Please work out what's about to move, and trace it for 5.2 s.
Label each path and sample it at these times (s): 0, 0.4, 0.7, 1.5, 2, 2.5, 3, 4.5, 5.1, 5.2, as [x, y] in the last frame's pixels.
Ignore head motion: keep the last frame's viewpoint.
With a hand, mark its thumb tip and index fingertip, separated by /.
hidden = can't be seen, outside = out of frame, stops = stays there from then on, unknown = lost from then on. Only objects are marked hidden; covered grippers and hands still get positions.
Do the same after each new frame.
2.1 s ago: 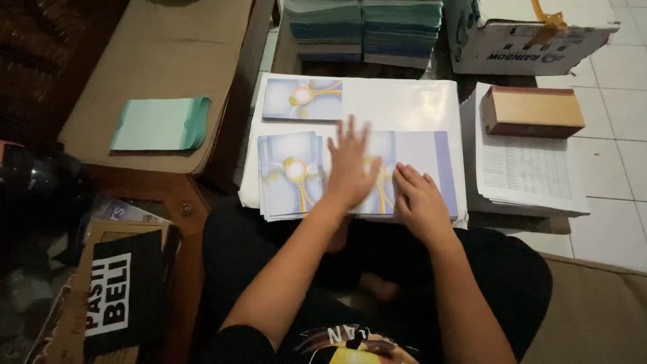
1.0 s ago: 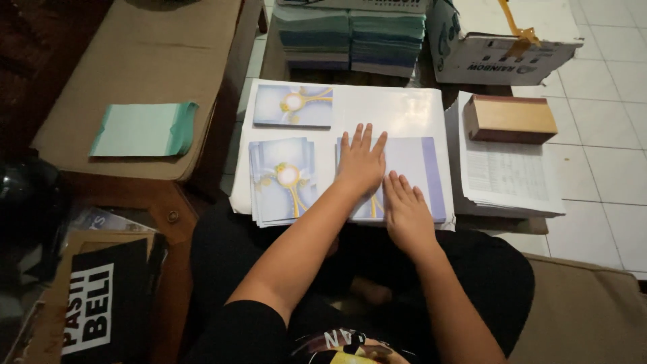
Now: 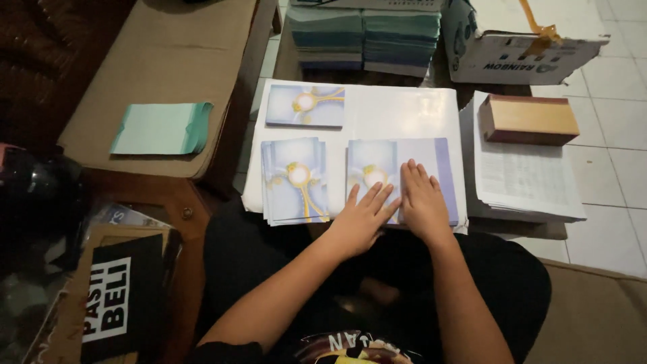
blue and gold printed folding card: [372, 180] [360, 182] [300, 179] stops
blue and gold printed folding card: [414, 160] [414, 160] [414, 160] [414, 160] [416, 174] [397, 173] [398, 167] [372, 182] stops
left hand: [379, 235]/[398, 200] [362, 216]/[374, 198] [305, 214]/[321, 192] [397, 189]/[396, 167] [400, 190]/[399, 171] [390, 167]/[404, 164] [392, 161]/[392, 162] [387, 161]/[387, 137] [392, 160]/[397, 138] [394, 158]/[398, 141]
right hand: [405, 193]/[403, 166] [408, 193]/[404, 167] [407, 193]/[404, 167] [436, 191]/[462, 176] [437, 186]/[448, 167] [395, 209]/[401, 176] [409, 193]/[407, 168] [398, 182]/[393, 154] stops

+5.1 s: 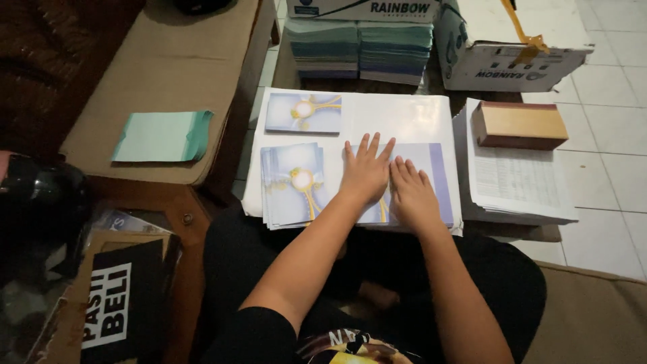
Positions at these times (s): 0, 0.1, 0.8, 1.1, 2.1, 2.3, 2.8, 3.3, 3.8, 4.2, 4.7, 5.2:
blue and gold printed folding card: [368, 184] [367, 184] [365, 192] [310, 174] [287, 185] stops
blue and gold printed folding card: [414, 164] [414, 164] [414, 164] [414, 164] [414, 170] [413, 171] [418, 169] [399, 168] [377, 172] [369, 179] [366, 182] [372, 181]
left hand: [387, 163]/[392, 142] [389, 161]/[393, 144] [375, 234]/[396, 201] [331, 209]/[346, 184] [390, 188]/[384, 166] [393, 189]/[391, 167] [399, 192]/[398, 176] [400, 168]/[395, 168] [362, 170]/[368, 152] [377, 185]/[371, 160] [380, 183]/[373, 158] [389, 161]/[393, 141]
right hand: [396, 191]/[391, 164] [394, 186]/[391, 160] [411, 194]/[409, 167] [409, 199]/[404, 170] [443, 184]/[454, 171] [432, 184]/[448, 178] [429, 190]/[431, 167] [390, 209]/[401, 173] [390, 197]/[390, 174] [401, 205]/[389, 179] [398, 173]/[385, 149] [400, 218]/[397, 187]

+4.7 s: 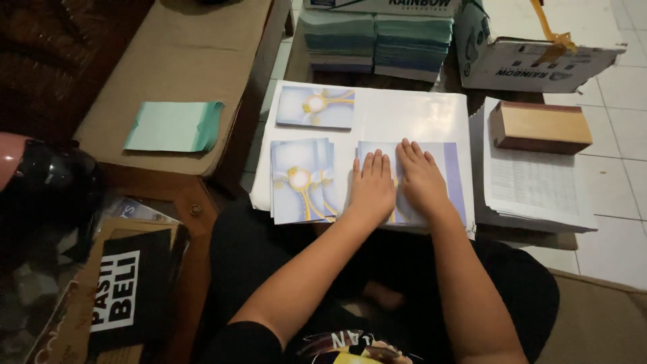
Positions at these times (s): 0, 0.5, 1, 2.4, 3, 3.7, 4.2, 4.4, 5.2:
blue and gold printed folding card: [378, 182] [382, 182] [380, 182] [383, 182] [379, 184] [306, 178] stops
left hand: [391, 182]/[386, 156] [402, 160]/[407, 140] [397, 160]/[395, 136] [413, 151]/[402, 133] [380, 228]/[406, 207] [357, 221]/[362, 191] [397, 189]/[387, 164] [403, 193]/[408, 174] [390, 179]/[403, 172]
right hand: [410, 173]/[398, 147] [410, 219]/[409, 188] [406, 163]/[405, 141] [409, 201]/[411, 176] [426, 196]/[432, 171] [425, 197]/[426, 175] [442, 195]/[460, 178] [441, 196]/[464, 187] [401, 210]/[407, 183]

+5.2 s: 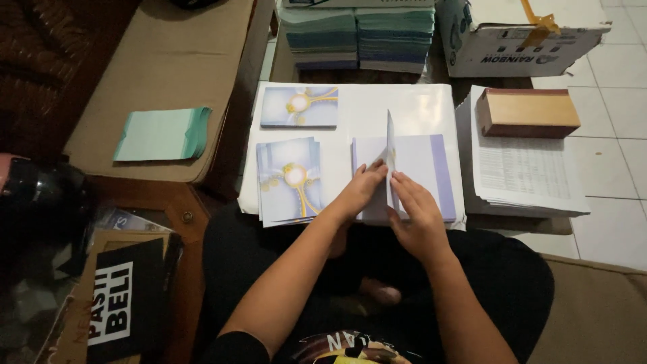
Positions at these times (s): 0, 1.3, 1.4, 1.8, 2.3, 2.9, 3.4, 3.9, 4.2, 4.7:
blue and gold printed folding card: [389, 170] [364, 179] [365, 179] [366, 181] [365, 180] [366, 181] [368, 181] [368, 179] [364, 185] [286, 182]
left hand: [378, 176]/[390, 167] [376, 187]/[374, 161] [375, 187]/[373, 160] [388, 159]/[392, 136] [384, 158]/[385, 135] [382, 157]/[384, 136] [384, 156]/[392, 138] [397, 204]/[399, 173] [373, 222]/[391, 202] [302, 213]/[309, 186]
right hand: [387, 207]/[390, 179] [393, 181]/[385, 150] [395, 174]/[383, 145] [402, 211]/[395, 177] [397, 168]/[389, 140] [399, 189]/[389, 163] [400, 197]/[393, 169] [410, 187]/[398, 175] [409, 190]/[396, 175] [403, 194]/[397, 176]

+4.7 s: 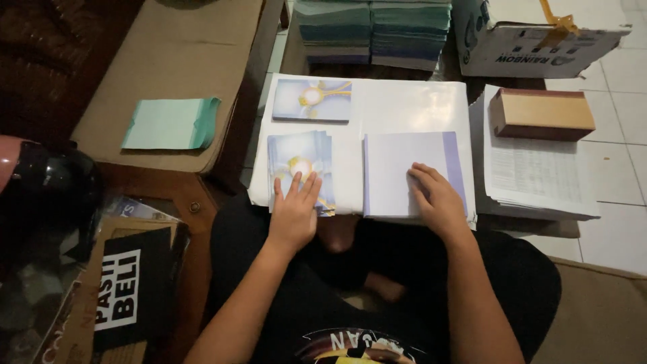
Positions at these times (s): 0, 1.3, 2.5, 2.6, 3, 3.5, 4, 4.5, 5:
blue and gold printed folding card: [411, 175] [426, 165] [401, 164] [397, 164] [381, 173] [377, 175] [373, 176] [372, 176] [396, 181]
left hand: [312, 206]/[320, 180] [404, 188]/[408, 174] [388, 163]/[396, 177] [392, 161]/[396, 159] [398, 169]/[406, 151] [395, 161]/[394, 137] [395, 159]/[392, 135] [397, 158]/[400, 138] [415, 164]/[410, 142]
right hand: [415, 191]/[408, 173] [454, 184]/[432, 168] [417, 184]/[408, 170] [413, 185]/[406, 170] [406, 197]/[401, 179] [409, 182]/[399, 156] [409, 209]/[401, 179] [406, 166]/[403, 140] [423, 202]/[420, 176]

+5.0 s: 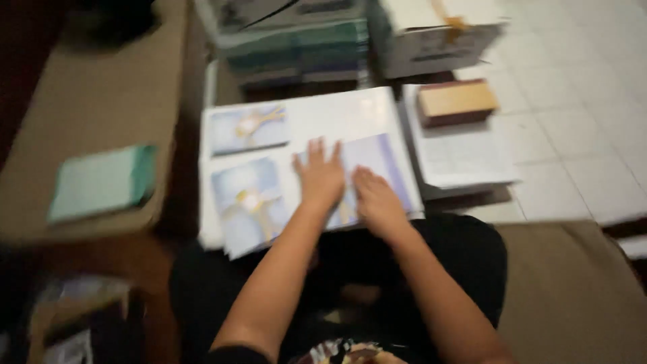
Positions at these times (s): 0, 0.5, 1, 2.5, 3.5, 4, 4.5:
blue and gold printed folding card: [328, 186] [305, 197] [321, 188] [241, 204] stops
blue and gold printed folding card: [368, 164] [368, 164] [368, 164] [368, 164] [339, 174] [331, 173] [320, 178]
left hand: [347, 164]/[338, 145] [317, 185]/[318, 161] [335, 172]/[329, 149] [342, 195]/[338, 171] [333, 180]/[336, 171] [323, 180]/[332, 169] [323, 178]/[303, 162]
right hand: [363, 197]/[354, 174] [328, 193]/[323, 168] [346, 180]/[342, 156] [352, 177]/[351, 165] [367, 187]/[347, 178] [348, 198]/[335, 185] [345, 195]/[334, 174]

